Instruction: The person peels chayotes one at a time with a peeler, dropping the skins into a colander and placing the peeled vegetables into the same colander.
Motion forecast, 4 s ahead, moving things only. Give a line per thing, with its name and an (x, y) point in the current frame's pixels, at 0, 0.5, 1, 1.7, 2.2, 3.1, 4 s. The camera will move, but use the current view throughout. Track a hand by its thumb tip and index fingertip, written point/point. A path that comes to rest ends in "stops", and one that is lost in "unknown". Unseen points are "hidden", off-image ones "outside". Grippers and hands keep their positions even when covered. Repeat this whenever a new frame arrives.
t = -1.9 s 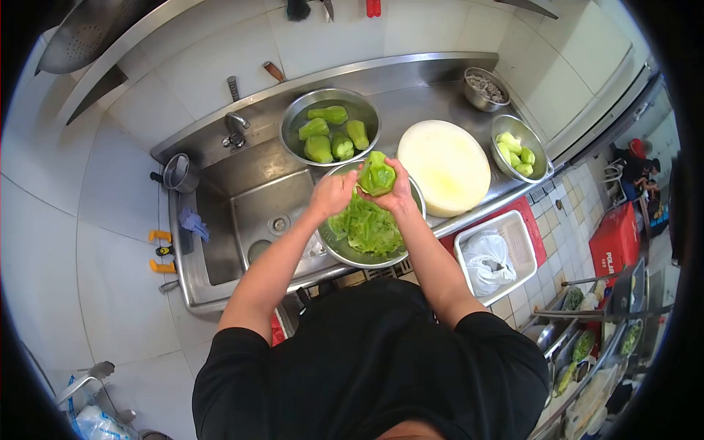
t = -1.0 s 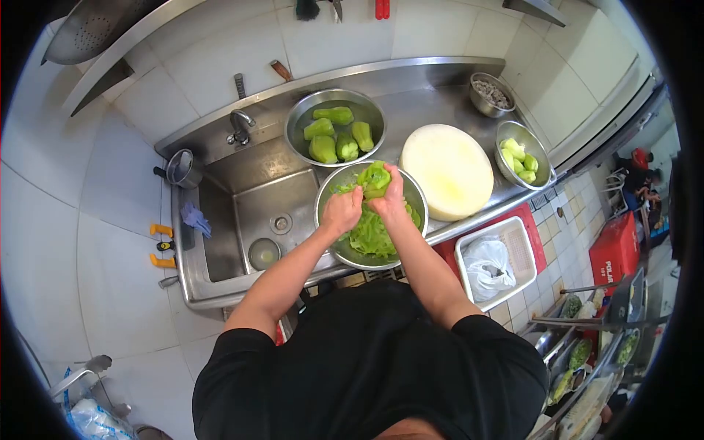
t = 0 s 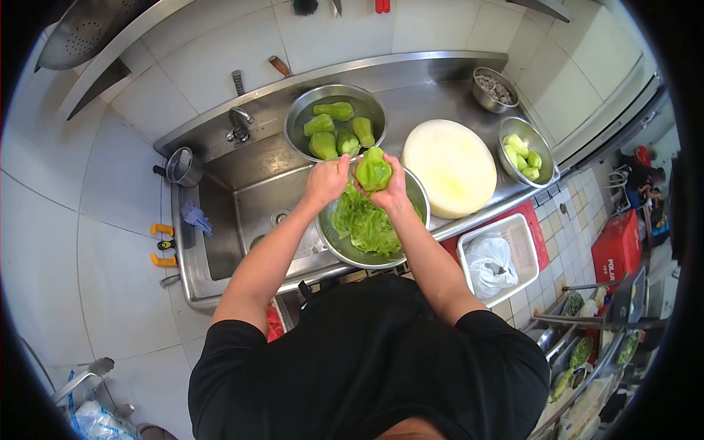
metal vegetable peeler: (353, 159) (370, 200) (360, 164) (358, 169) (359, 181) (357, 181) (352, 163)
left hand: (347, 156)/(346, 171) (367, 201)/(360, 217) (354, 169)/(351, 185) (353, 169)/(344, 188) (359, 181)/(350, 194) (355, 184)/(352, 197) (347, 163)/(348, 182)
right hand: (386, 154)/(369, 153) (384, 157)/(371, 157) (382, 155)/(365, 154) (386, 154)/(375, 155) (384, 153)/(375, 157) (379, 154)/(372, 156) (394, 147)/(385, 149)

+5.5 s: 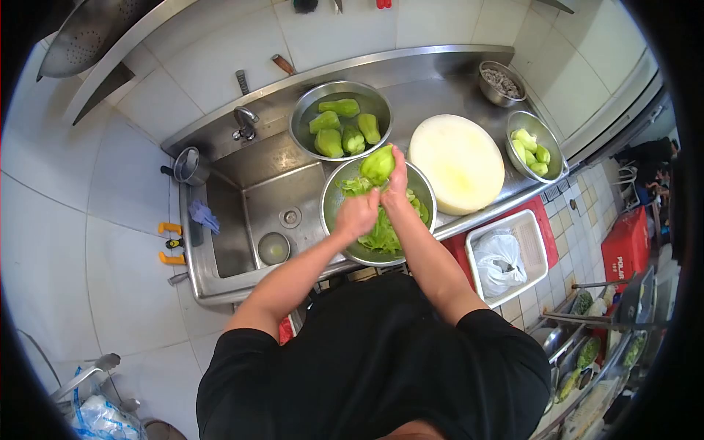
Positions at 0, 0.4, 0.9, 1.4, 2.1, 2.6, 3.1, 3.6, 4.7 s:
green chayote: (377, 165) (379, 166) (382, 165) (398, 164) (403, 170) (417, 174) (419, 169) (408, 154) (390, 148)
metal vegetable peeler: (378, 188) (378, 189) (350, 167) (357, 167) (376, 178) (362, 174) (384, 198) (366, 160) (374, 146)
left hand: (373, 187)/(369, 206) (367, 182)/(366, 200) (363, 170)/(349, 183) (382, 177)/(354, 177) (392, 189)/(371, 185) (381, 182)/(365, 183) (399, 197)/(385, 200) (363, 159)/(362, 168) (366, 151)/(364, 163)
right hand: (395, 147)/(385, 143) (398, 149)/(387, 147) (400, 147)/(391, 147) (411, 145)/(397, 149) (415, 156)/(396, 153) (421, 162)/(411, 161) (412, 157)/(422, 165) (424, 142)/(406, 140) (406, 141)/(385, 131)

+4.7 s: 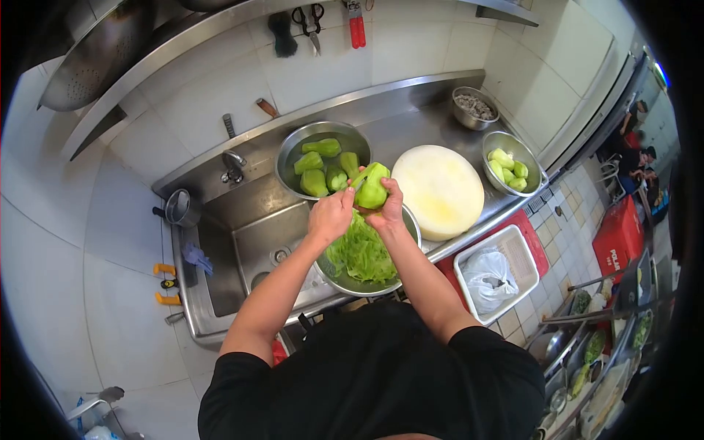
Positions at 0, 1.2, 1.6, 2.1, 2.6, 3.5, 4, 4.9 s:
green chayote: (371, 186) (376, 181) (374, 183) (381, 186) (417, 176) (514, 164) stops
metal vegetable peeler: (356, 184) (363, 206) (360, 193) (363, 193) (354, 227) (336, 231) (305, 248) (262, 277)
left hand: (350, 189)/(348, 200) (360, 211)/(362, 228) (359, 198)/(357, 209) (360, 190)/(361, 206) (353, 219)/(349, 242) (333, 229)/(335, 253) (301, 248)/(305, 269) (258, 280)/(266, 298)
right hand: (386, 177)/(366, 169) (392, 169)/(376, 163) (391, 174)/(374, 165) (391, 180)/(385, 168) (438, 163)/(429, 160) (394, 190)/(387, 190) (339, 191)/(337, 179) (303, 184)/(305, 182)

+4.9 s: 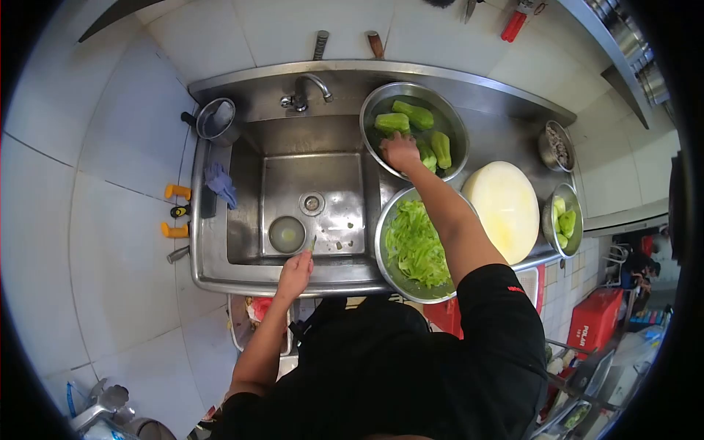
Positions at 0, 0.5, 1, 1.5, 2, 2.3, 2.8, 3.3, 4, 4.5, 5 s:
green chayote: (392, 152) (404, 154) (398, 148) (427, 166) (465, 219) (471, 219) (449, 212) (461, 213) (459, 206) (463, 225) (451, 226)
metal vegetable peeler: (311, 246) (342, 228) (314, 254) (348, 223) (462, 198) (470, 198) (438, 226) (452, 197) (446, 233) (460, 196) (430, 199)
left hand: (306, 250)/(308, 271) (337, 232)/(334, 253) (311, 258)/(313, 280) (344, 227)/(339, 247) (459, 200)/(441, 201) (467, 201)/(447, 201) (438, 233)/(427, 241) (447, 201)/(431, 206) (444, 240)/(430, 248) (456, 195)/(434, 197) (427, 201)/(419, 205)
right hand: (386, 149)/(387, 146) (423, 181)/(430, 159) (390, 160)/(400, 131) (428, 166)/(429, 147) (482, 207)/(457, 201) (486, 207)/(465, 202) (466, 199)/(450, 193) (480, 202)/(458, 196) (479, 192)/(457, 188) (483, 205)/(458, 208) (464, 202)/(447, 209)

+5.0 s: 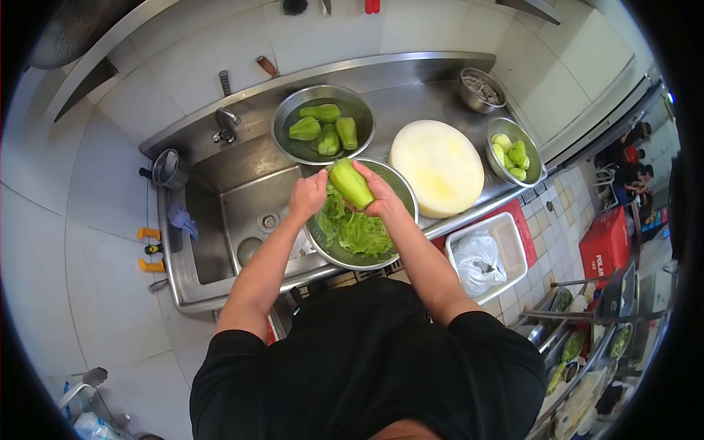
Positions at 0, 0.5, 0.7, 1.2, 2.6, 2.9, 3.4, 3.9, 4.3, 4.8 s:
green chayote: (351, 184) (355, 174) (355, 173) (354, 177) (362, 182) (362, 188) (358, 194) (357, 179) (354, 180) (363, 164)
metal vegetable peeler: (329, 169) (356, 202) (355, 199) (339, 179) (341, 164) (344, 174) (336, 174) (321, 163) (346, 173) (336, 161)
left hand: (323, 171)/(324, 179) (351, 201)/(350, 213) (348, 199)/(345, 209) (338, 181)/(332, 193) (332, 170)/(322, 180) (334, 175)/(322, 179) (328, 177)/(322, 187) (316, 160)/(314, 175) (335, 175)/(324, 183) (330, 163)/(323, 176)
right hand: (356, 159)/(345, 171) (363, 150)/(349, 159) (367, 149)/(352, 159) (364, 154)/(349, 166) (374, 160)/(352, 171) (374, 166)/(350, 176) (369, 174)/(351, 182) (373, 161)/(351, 170) (369, 157)/(346, 163) (376, 144)/(355, 152)

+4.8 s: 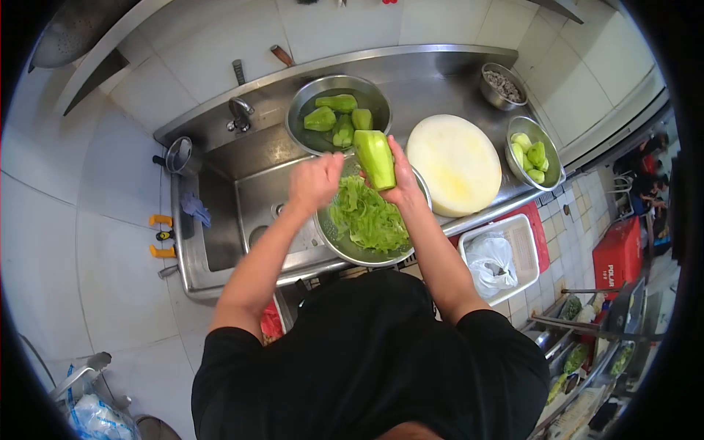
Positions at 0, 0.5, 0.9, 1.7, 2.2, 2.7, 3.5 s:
green chayote: (375, 159) (371, 164) (379, 163) (395, 178) (390, 181) (391, 200) (429, 228)
metal vegetable peeler: (347, 155) (353, 148) (370, 174) (350, 164) (347, 167) (338, 152) hidden
left hand: (341, 158)/(333, 170) (346, 155)/(338, 166) (357, 178)/(341, 185) (345, 159)/(345, 188) (343, 161)/(339, 191) (328, 157)/(318, 163) (323, 136)/(320, 135)
right hand: (390, 139)/(367, 147) (388, 139)/(360, 148) (403, 140)/(366, 145) (430, 160)/(380, 149) (419, 164)/(380, 158) (411, 183)/(385, 181) (446, 218)/(428, 212)

